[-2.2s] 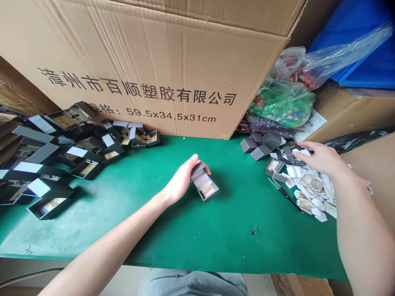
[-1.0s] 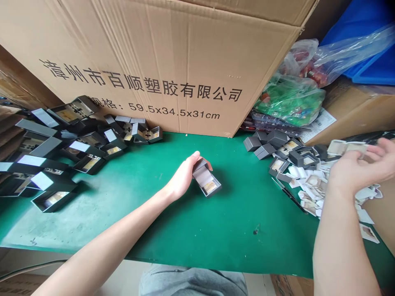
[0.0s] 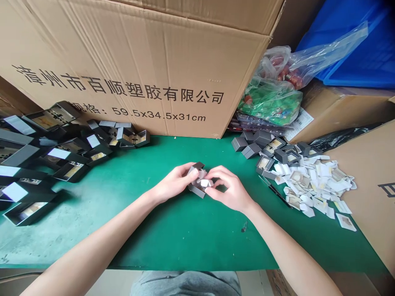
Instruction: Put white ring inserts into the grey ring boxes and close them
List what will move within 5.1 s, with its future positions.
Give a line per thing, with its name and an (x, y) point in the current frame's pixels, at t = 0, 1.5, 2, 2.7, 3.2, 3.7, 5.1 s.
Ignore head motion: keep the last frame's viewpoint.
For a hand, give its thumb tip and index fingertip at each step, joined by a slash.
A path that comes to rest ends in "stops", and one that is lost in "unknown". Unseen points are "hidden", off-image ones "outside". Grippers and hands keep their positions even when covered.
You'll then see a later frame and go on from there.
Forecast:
grey ring box: (197, 180) (190, 175) (203, 175) (205, 172) (199, 168) (205, 170) (209, 174)
white ring insert: (206, 182) (212, 181) (208, 183) (202, 178) (199, 172) (200, 176) (207, 179)
left hand: (200, 170)/(204, 169) (187, 155)/(198, 163) (199, 172)/(203, 163) (199, 168)/(206, 174) (197, 167)/(204, 159) (205, 179)/(208, 164) (205, 180)/(208, 159)
right hand: (207, 189)/(205, 182) (212, 190)/(213, 181) (211, 189)/(203, 180) (207, 188)/(199, 176) (213, 185)/(207, 179) (209, 177)/(206, 178) (212, 174)/(208, 172)

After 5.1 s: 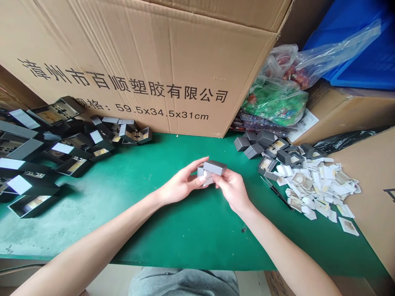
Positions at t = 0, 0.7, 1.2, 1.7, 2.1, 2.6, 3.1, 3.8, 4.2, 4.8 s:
grey ring box: (210, 173) (213, 172) (210, 166) (207, 164) (207, 165) (209, 166) (212, 167) stops
white ring insert: (208, 178) (209, 179) (208, 171) (212, 171) (215, 171) (213, 172) (210, 173) stops
right hand: (213, 173)/(210, 171) (216, 173)/(216, 171) (214, 175)/(213, 167) (212, 176)/(212, 166) (217, 171)/(221, 164) (215, 171)/(216, 165) (209, 175)/(207, 168) (211, 175)/(211, 167) (209, 176)/(209, 167) (209, 177)/(207, 168)

